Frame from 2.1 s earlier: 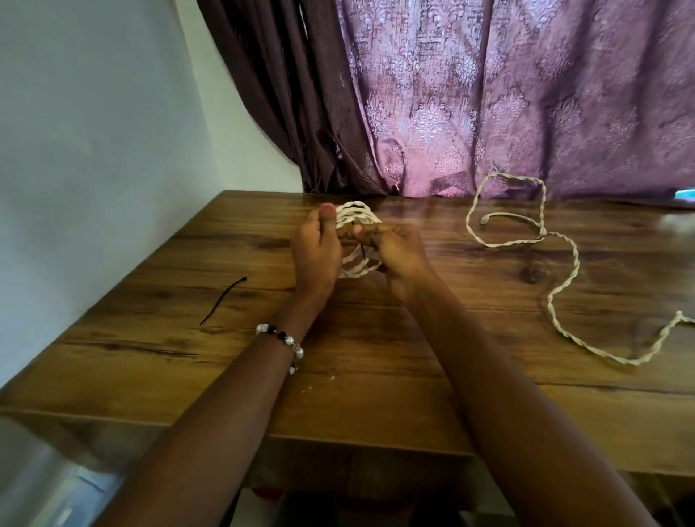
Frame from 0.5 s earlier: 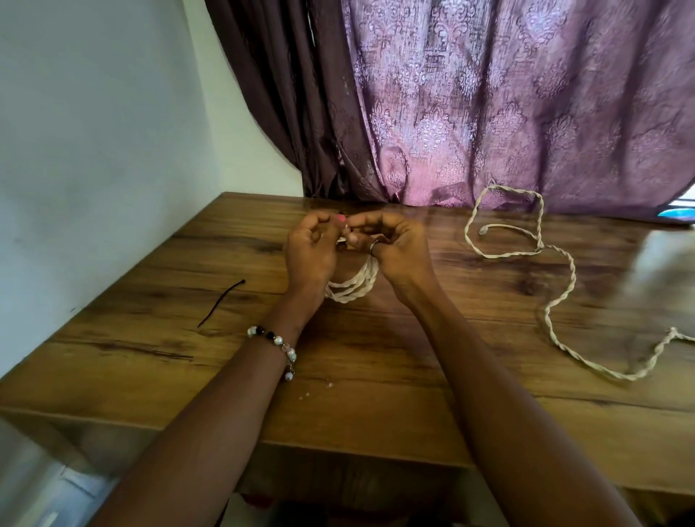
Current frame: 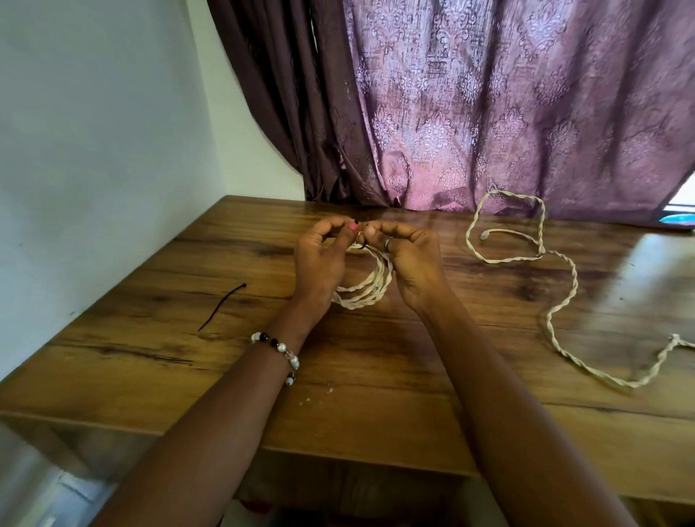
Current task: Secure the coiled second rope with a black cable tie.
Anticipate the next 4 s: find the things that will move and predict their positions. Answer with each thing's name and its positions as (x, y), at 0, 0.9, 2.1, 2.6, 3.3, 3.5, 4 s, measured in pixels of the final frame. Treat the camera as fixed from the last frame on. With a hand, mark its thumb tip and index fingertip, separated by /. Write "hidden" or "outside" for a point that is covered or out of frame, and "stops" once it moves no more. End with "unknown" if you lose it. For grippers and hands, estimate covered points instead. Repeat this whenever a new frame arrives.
left hand: (353, 225)/(354, 224) (358, 230)/(358, 226) (360, 231)/(357, 229) stops
right hand: (365, 235)/(363, 229) (366, 242)/(380, 231) (367, 247)/(380, 231) (368, 245)/(382, 232) (369, 247)/(384, 229) (371, 247)/(387, 229) (373, 248)/(391, 230)

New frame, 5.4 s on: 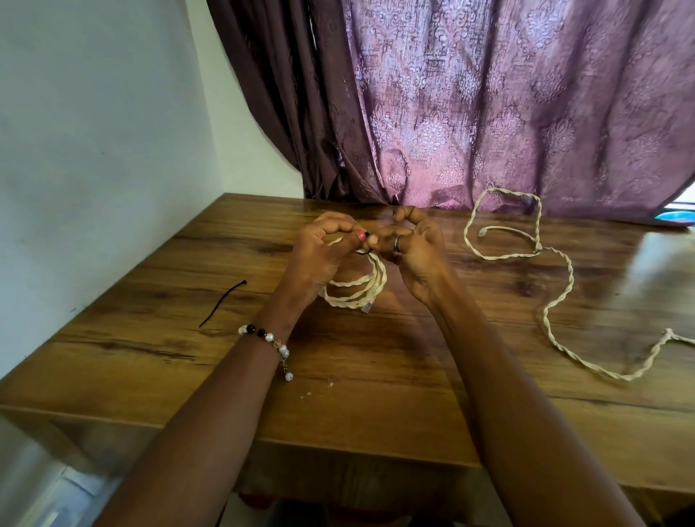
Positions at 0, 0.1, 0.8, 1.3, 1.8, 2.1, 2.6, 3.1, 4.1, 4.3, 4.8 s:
black cable tie: (366, 240) (365, 240) (356, 232) (358, 231) (361, 235) (356, 232) (355, 229) (355, 230) (359, 235) (360, 240) (369, 242)
left hand: (361, 237)/(361, 230) (362, 237)/(360, 231) (351, 226)/(350, 223) (352, 227)/(353, 224) (359, 233)/(358, 226) (353, 228)/(351, 224) (352, 226)/(352, 224) (352, 226)/(352, 224) (356, 231)/(355, 225) (357, 231)/(357, 226) (363, 233)/(367, 229)
right hand: (371, 246)/(392, 219) (371, 247)/(393, 220) (359, 237)/(360, 226) (363, 238)/(361, 230) (366, 238)/(364, 232) (362, 236)/(359, 229) (362, 235)/(360, 227) (359, 236)/(359, 228) (360, 237)/(360, 225) (365, 237)/(363, 230) (379, 232)/(376, 231)

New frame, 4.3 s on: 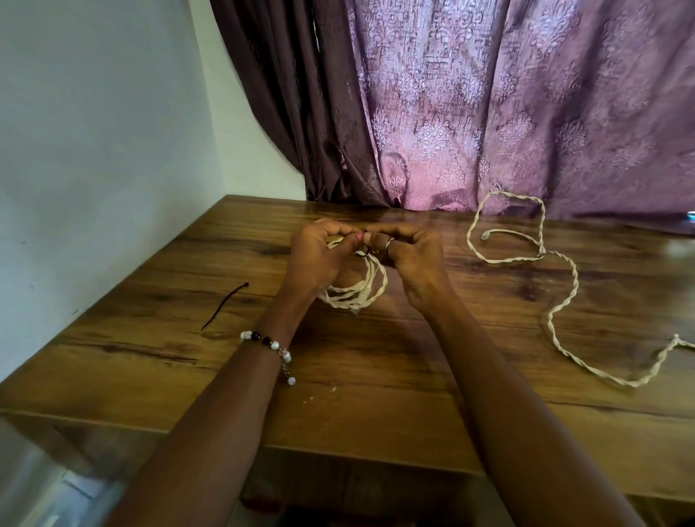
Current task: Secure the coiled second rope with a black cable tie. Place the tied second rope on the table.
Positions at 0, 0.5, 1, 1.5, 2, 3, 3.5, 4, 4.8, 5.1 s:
white twisted rope: (355, 279) (362, 280) (362, 279) (366, 280) (371, 275) (379, 290) (381, 291) (369, 275) (406, 274) (530, 292)
black cable tie: (363, 243) (372, 245) (378, 238) (381, 234) (382, 236) (393, 250) (393, 248) (368, 232) (397, 241) (552, 262)
left hand: (360, 234)/(360, 229) (366, 236)/(370, 232) (376, 232)/(378, 231) (372, 244)/(374, 240) (375, 246)/(367, 242) (389, 266)/(388, 260) (394, 251)/(384, 258) (371, 241)/(364, 242) (387, 246)/(379, 236) (532, 248)/(545, 260)
right hand: (368, 240)/(366, 233) (382, 235)/(379, 234) (382, 231)/(376, 231) (387, 228)/(383, 227) (386, 229)/(379, 224) (400, 242)/(393, 237) (399, 238)/(394, 227) (391, 226)/(391, 219) (433, 261)/(420, 256) (597, 284)/(586, 299)

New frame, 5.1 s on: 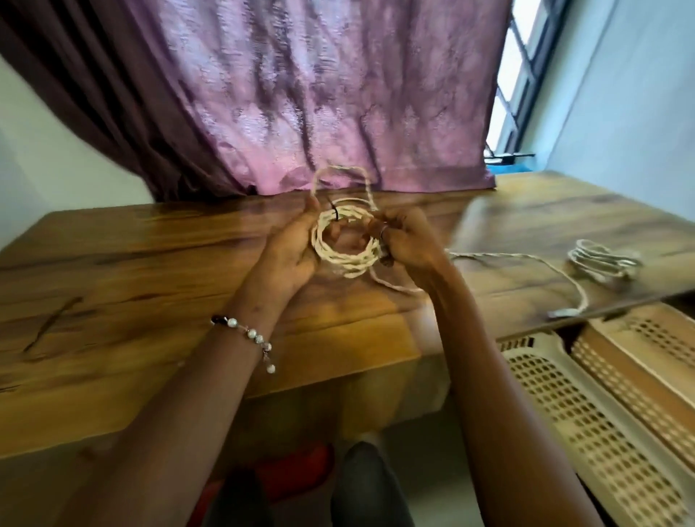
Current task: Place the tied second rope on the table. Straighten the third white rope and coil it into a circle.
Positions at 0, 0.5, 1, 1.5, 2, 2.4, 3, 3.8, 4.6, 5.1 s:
white twisted rope: (346, 241) (531, 216) (521, 253) (513, 265) stops
black cable tie: (335, 211) (553, 208) (542, 244) hidden hidden hidden hidden hidden hidden hidden
white twisted rope: (380, 278) (380, 278) (396, 288) (375, 238) (356, 201) (291, 123) (268, 172) (298, 212) (256, 214) (216, 241)
left hand: (321, 204)/(329, 211) (440, 221)/(444, 223) (434, 255)/(430, 265) (379, 239)/(378, 241) (343, 197)/(345, 208) (226, 192)/(206, 183) (208, 193)/(220, 210) (189, 195)/(191, 184) (210, 201)/(218, 221) (102, 184)/(131, 197)
right hand: (367, 221)/(360, 233) (553, 216)/(555, 221) (544, 248)/(549, 244) (545, 237)/(557, 269) (408, 233)/(414, 220) (346, 164)/(341, 152) (301, 178)/(299, 164) (227, 235)/(214, 224) (279, 234)/(275, 206) (252, 235)/(233, 231)

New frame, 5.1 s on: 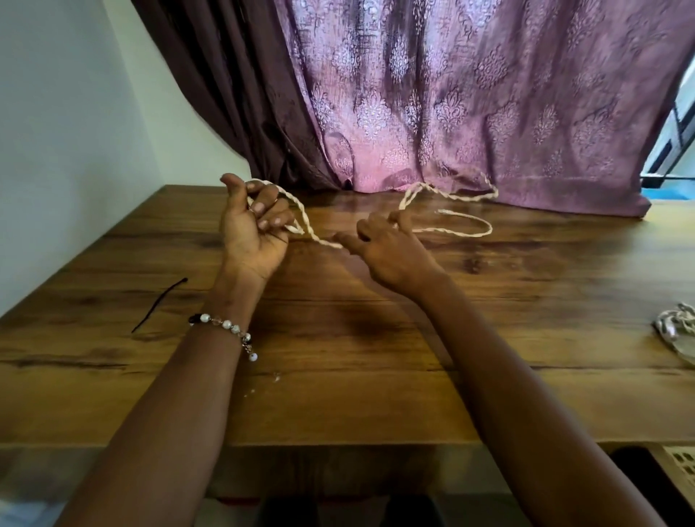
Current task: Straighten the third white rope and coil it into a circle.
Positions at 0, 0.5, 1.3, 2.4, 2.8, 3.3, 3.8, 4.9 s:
white twisted rope: (320, 240) (362, 233) (352, 249) (320, 211) (311, 236) (347, 243) (346, 261) (304, 247)
left hand: (232, 171)/(260, 188) (348, 218)/(353, 249) (335, 201)/(350, 240) (233, 174)/(250, 188) (316, 207)/(329, 231) (342, 204)/(356, 236) (342, 226)/(336, 244) (288, 194)/(299, 209)
right hand: (366, 243)/(343, 234) (353, 236)/(367, 222) (359, 231)/(355, 242) (400, 250)/(383, 238) (363, 236)/(342, 230) (357, 218)/(352, 201) (349, 245)/(336, 244) (349, 271)/(341, 267)

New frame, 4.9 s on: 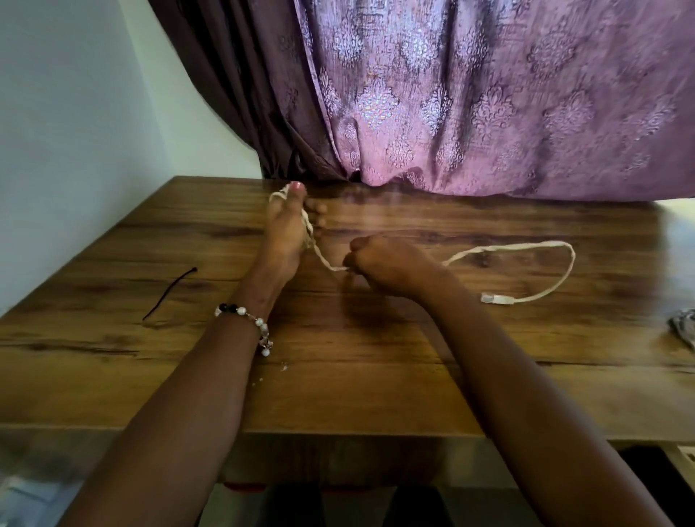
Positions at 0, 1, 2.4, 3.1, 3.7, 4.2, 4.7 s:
white twisted rope: (313, 239) (321, 205) (354, 229) (362, 239) (359, 246) (362, 252) (356, 256)
left hand: (297, 185)/(307, 200) (283, 170)/(296, 193) (332, 194)/(338, 216) (346, 214)/(359, 226) (333, 187)/(354, 237) (353, 206)/(347, 239) (341, 199)/(346, 238)
right hand: (358, 263)/(349, 260) (382, 254)/(374, 226) (367, 205)/(356, 208) (364, 226)/(359, 231) (360, 224)/(352, 236) (364, 241)/(361, 250) (366, 214)/(359, 237)

